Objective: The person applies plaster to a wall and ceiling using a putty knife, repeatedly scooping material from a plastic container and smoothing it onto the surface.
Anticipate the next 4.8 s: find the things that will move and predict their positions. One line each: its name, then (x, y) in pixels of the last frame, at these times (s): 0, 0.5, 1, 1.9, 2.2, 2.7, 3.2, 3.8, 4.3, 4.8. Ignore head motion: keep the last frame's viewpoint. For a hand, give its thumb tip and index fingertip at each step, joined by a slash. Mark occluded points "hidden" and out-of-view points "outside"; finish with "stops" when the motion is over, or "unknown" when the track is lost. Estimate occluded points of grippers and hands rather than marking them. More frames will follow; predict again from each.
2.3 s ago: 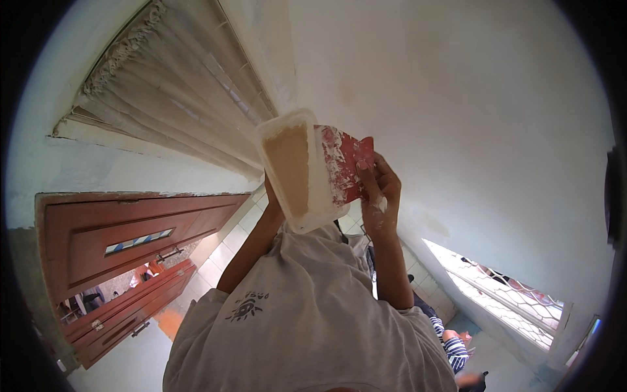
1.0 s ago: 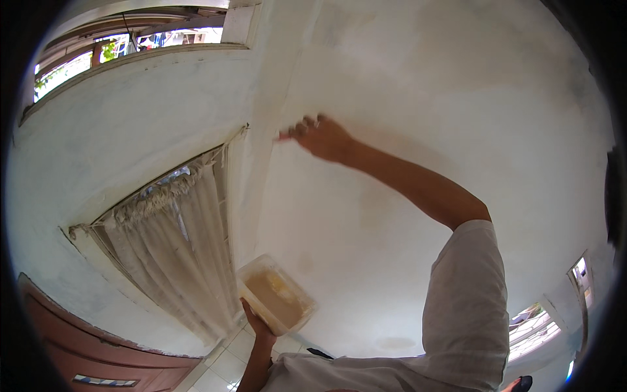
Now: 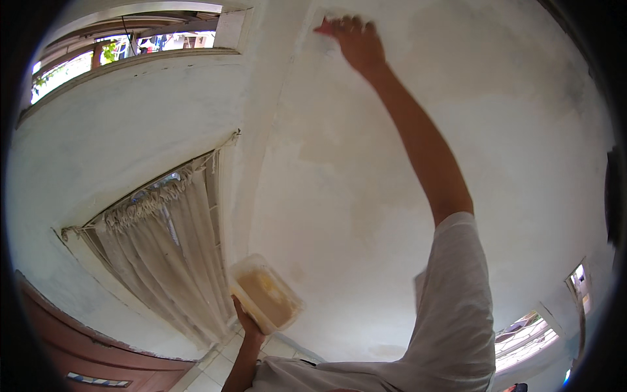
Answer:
clear plastic plaster container: (265, 295) (257, 302) (288, 318) (283, 313) (277, 312) (270, 319) (253, 312) (257, 319) (257, 317) (253, 311)
red putty knife: (328, 28) (296, 233) (292, 314) (289, 320) (285, 321) (312, 303) (316, 129) (276, 142) (327, 33) (287, 75)
left hand: (232, 298)/(252, 286) (225, 308)/(243, 295) (250, 318)/(265, 307) (255, 317)/(270, 306) (251, 318)/(268, 307) (251, 314)/(270, 304) (226, 316)/(242, 301) (225, 324)/(241, 312) (222, 318)/(241, 307) (219, 314)/(237, 303)
right hand: (344, 36)/(337, 23) (310, 236)/(305, 232) (298, 323)/(298, 314) (297, 329)/(294, 315) (295, 329)/(289, 315) (329, 299)/(316, 293) (331, 143)/(328, 125) (285, 144)/(283, 133) (341, 47)/(339, 32) (304, 86)/(274, 73)

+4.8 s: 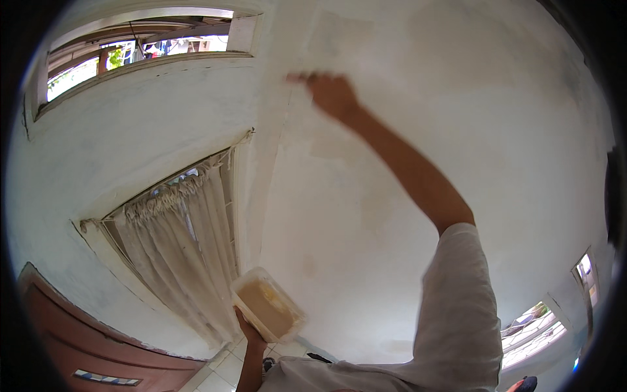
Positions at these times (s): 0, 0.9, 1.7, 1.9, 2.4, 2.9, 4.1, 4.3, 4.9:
clear plastic plaster container: (267, 306) (268, 302) (258, 302) (261, 304) (253, 306) (277, 318) (289, 317) (283, 313) (270, 304)
red putty knife: (300, 77) (315, 17) (315, 51) (342, 24) (287, 222) (303, 313) (337, 291) (347, 241) (332, 78)
left hand: (234, 309)/(251, 298) (235, 307)/(252, 295) (223, 308)/(241, 295) (229, 309)/(245, 297) (223, 316)/(237, 301) (244, 313)/(261, 305) (270, 312)/(288, 302) (262, 312)/(278, 299) (245, 305)/(261, 293)
right hand: (317, 87)/(288, 75) (328, 24)/(315, 18) (326, 61)/(307, 51) (352, 29)/(344, 17) (293, 221)/(295, 219) (313, 315)/(313, 310) (356, 284)/(340, 275) (364, 243)/(355, 227) (346, 87)/(342, 71)

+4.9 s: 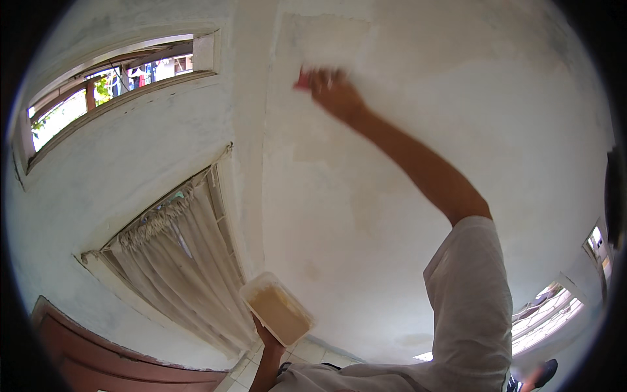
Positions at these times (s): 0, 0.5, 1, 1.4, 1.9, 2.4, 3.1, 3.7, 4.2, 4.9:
clear plastic plaster container: (277, 310) (283, 304) (286, 307) (290, 302) (291, 303) (281, 302) (275, 298) (316, 319) (312, 325) (308, 318)
red putty knife: (307, 80) (323, 22) (302, 177) (352, 45) (350, 31) (304, 164) (310, 234) (316, 319) (320, 322) (356, 303)
left hand: (253, 313)/(267, 300) (254, 306)/(277, 295) (255, 308)/(278, 297) (261, 303)/(283, 293) (263, 304)/(285, 293) (253, 305)/(274, 292) (247, 307)/(264, 295) (281, 317)/(298, 307) (280, 325)/(298, 314) (293, 308)/(309, 300)
right hand: (322, 87)/(315, 71) (347, 31)/(329, 17) (322, 183)/(315, 175) (371, 62)/(361, 46) (376, 54)/(356, 38) (321, 157)/(309, 148) (323, 232)/(320, 231) (323, 325)/(323, 315) (326, 329)/(322, 315) (363, 301)/(347, 296)

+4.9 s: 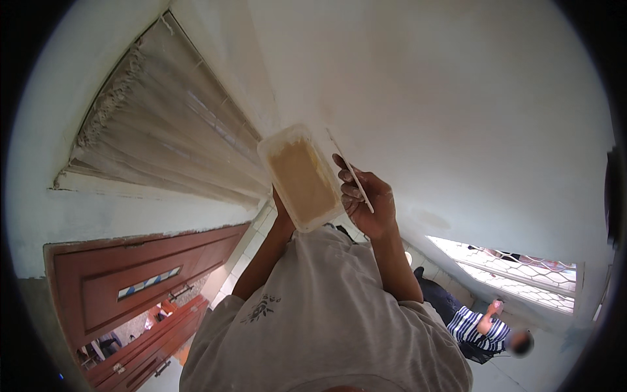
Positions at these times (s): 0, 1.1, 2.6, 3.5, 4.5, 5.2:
clear plastic plaster container: (301, 178) (291, 165) (289, 155) (288, 156) (290, 154) (277, 161)
red putty knife: (351, 171) outside outside outside hidden (308, 95)
left hand: (282, 165)/(304, 155) (265, 165)/(286, 152) (258, 158)/(281, 142) (253, 161)/(280, 144) (255, 160)/(280, 144) (241, 167)/(263, 150)
right hand: (361, 171)/(340, 158) outside outside outside unknown

